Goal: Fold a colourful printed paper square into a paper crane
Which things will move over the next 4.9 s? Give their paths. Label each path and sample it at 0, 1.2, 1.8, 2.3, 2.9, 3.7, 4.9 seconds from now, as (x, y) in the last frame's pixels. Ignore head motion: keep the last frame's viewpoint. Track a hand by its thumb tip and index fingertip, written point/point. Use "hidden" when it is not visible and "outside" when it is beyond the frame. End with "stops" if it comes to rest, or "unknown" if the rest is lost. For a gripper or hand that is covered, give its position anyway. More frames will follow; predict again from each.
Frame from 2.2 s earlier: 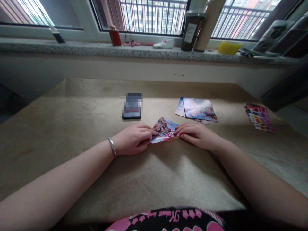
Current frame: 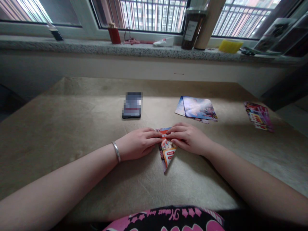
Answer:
left hand: (155, 145)/(165, 142) (154, 141)/(160, 139) (156, 144)/(163, 135) stops
right hand: (172, 141)/(165, 140) (171, 141)/(162, 137) (170, 141)/(162, 137) (169, 142)/(162, 136) (173, 139)/(168, 141) (184, 144)/(181, 150) (188, 136)/(182, 139)

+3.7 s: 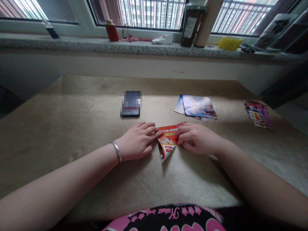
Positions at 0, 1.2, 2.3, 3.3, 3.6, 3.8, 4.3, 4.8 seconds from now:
left hand: (152, 144)/(164, 133) (152, 146)/(164, 134) (152, 146)/(163, 133) (151, 147)/(163, 134) (151, 146)/(163, 133) (151, 145)/(162, 133) (149, 139)/(158, 130) (152, 134)/(156, 131)
right hand: (184, 142)/(180, 148) (188, 135)/(181, 138) (187, 128)/(183, 128) (188, 123)/(186, 124) (186, 133)/(181, 134) (187, 134)/(180, 135) (180, 138)/(176, 140) (179, 138)/(176, 134)

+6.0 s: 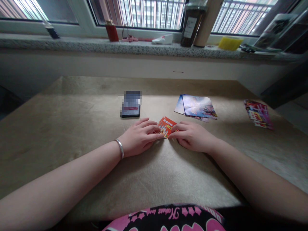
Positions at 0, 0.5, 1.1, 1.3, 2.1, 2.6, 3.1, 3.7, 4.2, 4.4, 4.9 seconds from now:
left hand: (156, 139)/(164, 137) (157, 141)/(166, 139) (156, 141)/(163, 140) (156, 142)/(164, 139) (153, 143)/(162, 139) (148, 143)/(158, 140) (143, 141)/(154, 141) (139, 141)/(148, 144) (136, 140)/(144, 145) (137, 139)/(140, 146) (152, 144)/(163, 140)
right hand: (177, 137)/(169, 139) (177, 138)/(165, 139) (176, 138)/(166, 139) (176, 139)/(166, 139) (174, 139)/(165, 140) (175, 139)/(167, 140) (176, 139)/(167, 140) (176, 140)/(167, 140) (176, 140)/(168, 141) (177, 140)/(168, 141) (172, 141)/(163, 139)

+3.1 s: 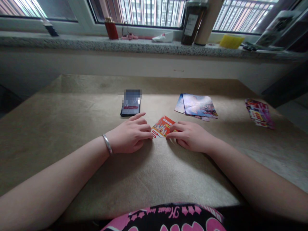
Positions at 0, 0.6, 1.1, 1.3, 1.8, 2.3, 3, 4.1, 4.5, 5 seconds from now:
left hand: (142, 139)/(154, 140) (138, 139)/(147, 143) (134, 139)/(142, 144) (135, 137)/(139, 144) (151, 142)/(163, 138) (149, 142)/(151, 142) (146, 136)/(149, 138) (149, 137)/(154, 137) (147, 139)/(149, 138) (142, 138)/(143, 139)
right hand: (176, 138)/(167, 138) (176, 138)/(167, 138) (176, 138)/(168, 139) (177, 138)/(168, 139) (172, 139)/(162, 138) (183, 136)/(172, 138) (179, 135)/(172, 136) (183, 134)/(171, 136) (188, 132)/(179, 139) (193, 132)/(187, 139)

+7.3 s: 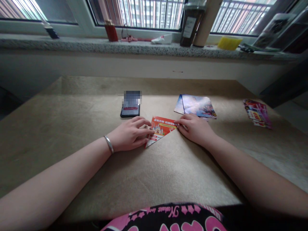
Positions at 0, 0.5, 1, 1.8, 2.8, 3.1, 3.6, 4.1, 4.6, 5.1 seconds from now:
colourful printed paper square: (161, 129) (158, 132) (158, 134) (160, 131) (166, 125) (166, 126) (165, 130) (160, 122) stops
left hand: (148, 138)/(156, 133) (150, 137)/(157, 129) (152, 139)/(156, 131) (157, 142)/(157, 131) (151, 134)/(154, 134) (151, 134)/(154, 135) (145, 132)/(147, 133) (143, 129)/(142, 130) (149, 128)/(140, 130) (144, 129)/(139, 129)
right hand: (179, 125)/(176, 125) (171, 132)/(166, 121) (171, 138)/(165, 128) (168, 146)/(165, 135) (178, 127)/(181, 106) (179, 128)/(173, 118) (183, 136)/(168, 131) (178, 127)/(173, 127) (172, 127)/(173, 115) (181, 128)/(174, 118)

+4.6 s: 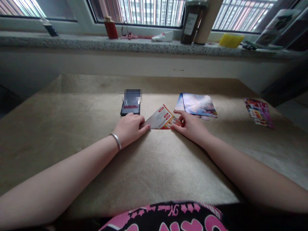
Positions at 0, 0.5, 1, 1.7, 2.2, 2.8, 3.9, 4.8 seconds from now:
colourful printed paper square: (163, 120) (161, 121) (162, 120) (161, 126) (159, 125) (160, 126) (158, 123) (157, 122)
left hand: (150, 126)/(141, 128) (144, 127)/(140, 127) (140, 128)/(143, 125) (146, 130)/(152, 129) (152, 143)/(160, 134) (150, 138)/(155, 138) (151, 142)/(155, 137) (149, 130)/(148, 133)
right hand: (173, 126)/(173, 113) (182, 127)/(175, 116) (179, 125)/(175, 120) (177, 132)/(175, 134) (174, 138)/(169, 137) (173, 137)/(173, 139) (169, 136)/(166, 137) (169, 135)/(167, 133)

